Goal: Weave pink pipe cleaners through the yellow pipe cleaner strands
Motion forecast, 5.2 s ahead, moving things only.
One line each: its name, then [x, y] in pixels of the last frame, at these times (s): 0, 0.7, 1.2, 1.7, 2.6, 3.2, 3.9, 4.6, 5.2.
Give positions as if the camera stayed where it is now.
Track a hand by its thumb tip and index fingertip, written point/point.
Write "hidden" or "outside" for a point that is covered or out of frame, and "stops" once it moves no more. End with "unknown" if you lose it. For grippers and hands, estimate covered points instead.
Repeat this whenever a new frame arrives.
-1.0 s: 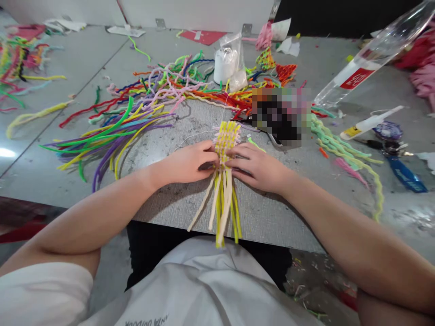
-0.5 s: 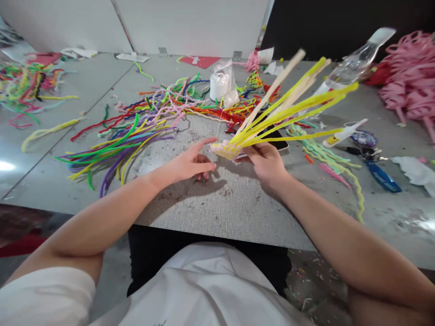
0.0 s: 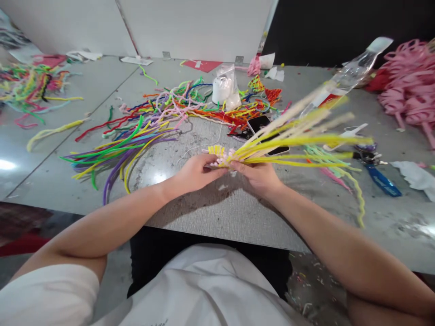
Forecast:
yellow and pink pipe cleaner weave: [238, 157] [229, 162] [227, 161] [215, 153] [220, 170] [226, 180] [223, 184] [224, 187] [221, 193]
left hand: [227, 171]/[224, 171] [231, 183]/[228, 162] [227, 162]/[226, 159] [220, 155]/[220, 152] [219, 179]/[217, 167] [219, 169]/[220, 159] [219, 172]/[222, 164] [219, 185]/[220, 179] [219, 187]/[227, 175]
right hand: [228, 164]/[229, 159] [221, 172]/[228, 160] [217, 174]/[223, 161] [235, 154]/[235, 154] [230, 173]/[226, 174] [222, 183]/[232, 178] [219, 189]/[222, 156] [231, 191]/[225, 186] [224, 187]/[222, 185]

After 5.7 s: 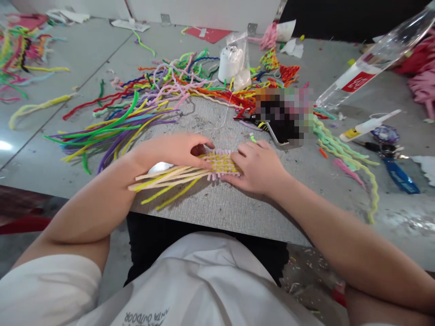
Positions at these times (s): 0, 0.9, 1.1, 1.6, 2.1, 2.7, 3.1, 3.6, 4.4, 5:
yellow and pink pipe cleaner weave: [213, 165] [230, 144] [227, 146] [227, 142] [229, 143] [227, 143] [231, 137] [236, 141] [224, 137] [225, 144]
left hand: [212, 164]/[214, 149] [231, 155]/[225, 157] [233, 159]/[224, 149] [233, 158]/[227, 152] [231, 159]/[225, 159] [235, 154]/[233, 157] [235, 158]/[244, 142] [239, 167]/[250, 148] [237, 152]/[243, 155] [235, 164]/[241, 162]
right hand: [221, 177]/[232, 163] [230, 157]/[233, 161] [230, 162]/[236, 150] [235, 157]/[233, 157] [235, 158]/[240, 157] [236, 151]/[241, 155] [237, 145]/[234, 150] [225, 161]/[221, 167] [241, 146]/[242, 160] [269, 136]/[284, 113]

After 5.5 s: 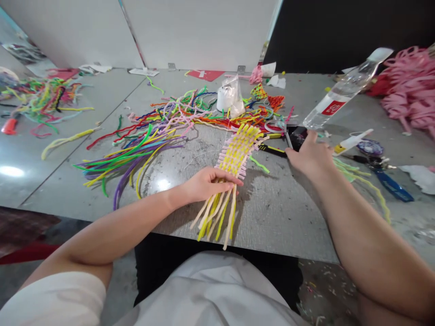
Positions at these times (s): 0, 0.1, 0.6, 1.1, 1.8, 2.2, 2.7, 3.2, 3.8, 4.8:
yellow and pink pipe cleaner weave: [230, 168] [232, 169] [232, 185] [212, 201] [208, 207] [213, 206] [215, 202] [231, 195] [236, 195] [244, 196]
black smartphone: [298, 139] [300, 140] [306, 153] stops
left hand: [236, 188]/[241, 186] [236, 189]/[241, 187] [229, 210]/[237, 204] [231, 188]/[225, 187] [231, 196]/[220, 197] [232, 194]/[228, 192] [234, 182]/[230, 180] [230, 171]/[231, 157] [230, 172]/[233, 160] [229, 170]/[233, 160]
right hand: [286, 150]/[307, 136] [289, 153]/[308, 138] [249, 165]/[252, 160] [227, 184]/[233, 182] [230, 186]/[234, 186] [229, 193]/[232, 187] [230, 187]/[232, 180] [234, 171]/[240, 163] [236, 177]/[237, 160] [231, 179]/[238, 169]

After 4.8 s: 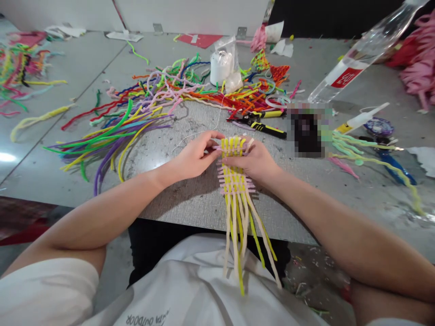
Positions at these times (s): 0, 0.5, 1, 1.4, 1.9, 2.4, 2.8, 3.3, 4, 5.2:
yellow and pink pipe cleaner weave: [235, 180] [230, 179] [222, 177] [221, 178] [218, 181] [216, 183] [212, 184] [205, 179] [206, 179] [224, 178]
left hand: [219, 153]/[224, 141] [220, 155]/[224, 149] [222, 156]/[225, 137] [221, 159]/[229, 143] [224, 156]/[229, 143] [225, 160]/[228, 146] [229, 161]/[229, 146] [230, 158]/[228, 139] [230, 165]/[230, 148] [225, 155]/[222, 138]
right hand: [221, 162]/[229, 151] [222, 162]/[231, 148] [225, 157]/[236, 149] [226, 155]/[235, 146] [228, 153]/[233, 151] [229, 153]/[230, 149] [229, 158]/[234, 154] [233, 153]/[235, 150] [223, 155]/[229, 154] [226, 156]/[234, 146]

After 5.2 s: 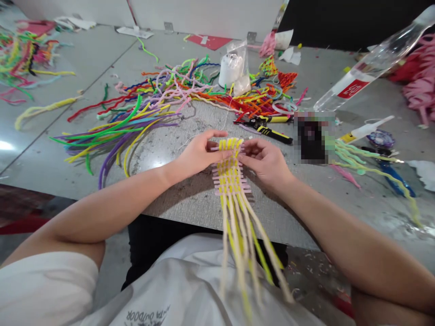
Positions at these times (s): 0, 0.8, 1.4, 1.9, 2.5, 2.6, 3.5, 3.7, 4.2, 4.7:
yellow and pink pipe cleaner weave: [230, 179] [225, 182] [221, 181] [226, 178] [240, 178] [241, 178] [231, 178] [231, 180] [222, 178] [223, 178]
left hand: [232, 157]/[230, 140] [230, 161]/[230, 160] [235, 166]/[229, 161] [233, 161]/[230, 156] [232, 156]/[227, 158] [232, 156]/[227, 159] unknown
right hand: [233, 157]/[241, 148] [232, 158]/[238, 161] [231, 162]/[235, 152] [237, 156]/[241, 146] [231, 156]/[231, 153] [229, 156]/[230, 153] [234, 152]/[240, 155] [231, 154]/[238, 158] [231, 157]/[240, 149] [232, 156]/[240, 145]

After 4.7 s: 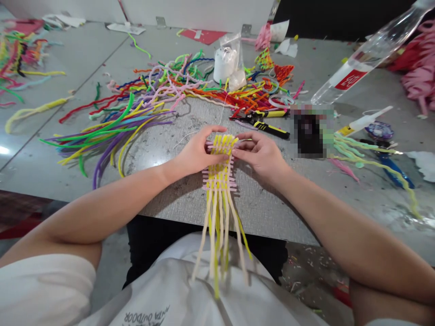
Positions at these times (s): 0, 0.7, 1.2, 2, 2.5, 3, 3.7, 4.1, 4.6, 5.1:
yellow and pink pipe cleaner weave: [219, 176] [215, 172] [233, 168] [237, 173] [236, 174] [236, 175] [238, 175] [239, 174] [225, 176] [224, 180]
left hand: [229, 160]/[225, 134] [232, 161]/[225, 137] [230, 147]/[225, 151] [229, 154]/[221, 153] [226, 151]/[224, 151] [227, 152]/[225, 152] [228, 151]/[226, 150] [228, 151]/[225, 152] [231, 164]/[228, 161] [225, 166]/[218, 170]
right hand: [228, 153]/[236, 141] [227, 151]/[237, 140] [232, 147]/[238, 133] [222, 156]/[225, 147] [222, 159]/[226, 148] [223, 161]/[227, 148] [224, 159]/[227, 149] [228, 153]/[228, 148] [228, 157]/[232, 152] [229, 159]/[229, 132]

